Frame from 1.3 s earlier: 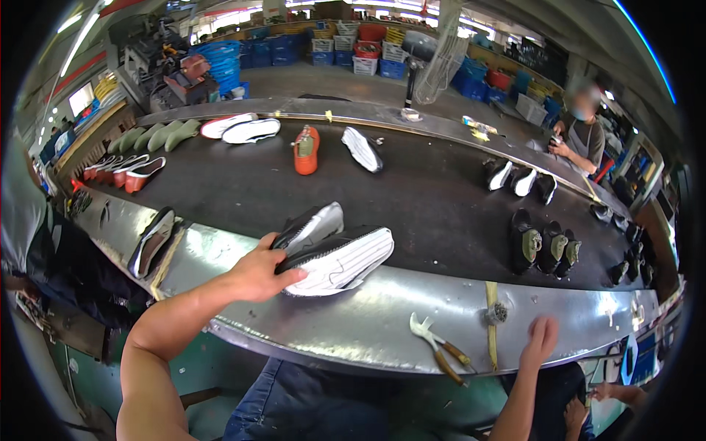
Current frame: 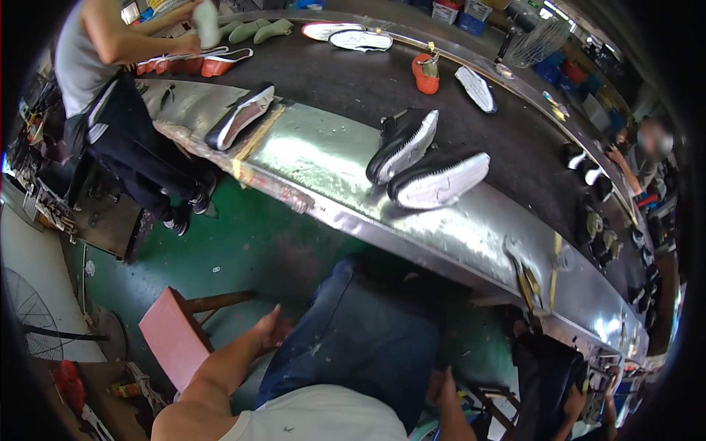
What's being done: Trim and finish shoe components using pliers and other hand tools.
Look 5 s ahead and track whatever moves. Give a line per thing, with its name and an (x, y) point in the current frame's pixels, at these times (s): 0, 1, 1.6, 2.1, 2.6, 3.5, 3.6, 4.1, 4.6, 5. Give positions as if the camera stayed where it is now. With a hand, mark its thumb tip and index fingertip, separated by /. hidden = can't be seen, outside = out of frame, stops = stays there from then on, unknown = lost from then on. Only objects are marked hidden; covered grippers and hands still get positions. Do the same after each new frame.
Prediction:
black shoe with white sole: (439, 181) (439, 181) (448, 173) (392, 362) (378, 365) (384, 350) (384, 350) (385, 351) (383, 348) (391, 345)
metal pliers with yellow-brown handles: (523, 276) (523, 276) (523, 276) (523, 276) (523, 276) (500, 311) (449, 353) (416, 349) (415, 354) (432, 341)
left hand: (277, 311)/(292, 324) (291, 329)/(282, 315) (457, 184)/(420, 154) (362, 371)/(381, 331) (412, 353)/(411, 337) (396, 327)/(407, 299) (396, 323)/(407, 300) (395, 323)/(406, 300) (393, 314)/(402, 297) (394, 323)/(398, 303)
right hand: (443, 366)/(425, 371) (428, 422)/(435, 423) (428, 393)/(434, 387) (435, 359)/(454, 332) (431, 356)/(432, 342) (492, 339)/(488, 334) (447, 379)/(439, 373) (410, 373)/(403, 370) (419, 380)/(420, 370) (416, 364)/(426, 359)

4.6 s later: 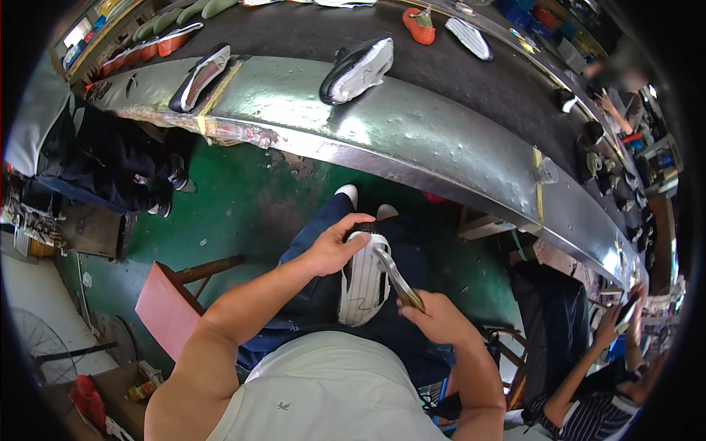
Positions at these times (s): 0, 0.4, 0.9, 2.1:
black shoe with white sole: (363, 278) (373, 276) (386, 284) (387, 277)
metal pliers with yellow-brown handles: (397, 280) (414, 266) (429, 280) (389, 313)
left hand: (368, 240)/(374, 222) (371, 252)/(373, 233) (366, 291)/(385, 256) (362, 270)/(364, 266)
right hand: (405, 306)/(406, 297) (400, 291)/(410, 286) (406, 307)/(427, 292) (396, 333)/(399, 316)

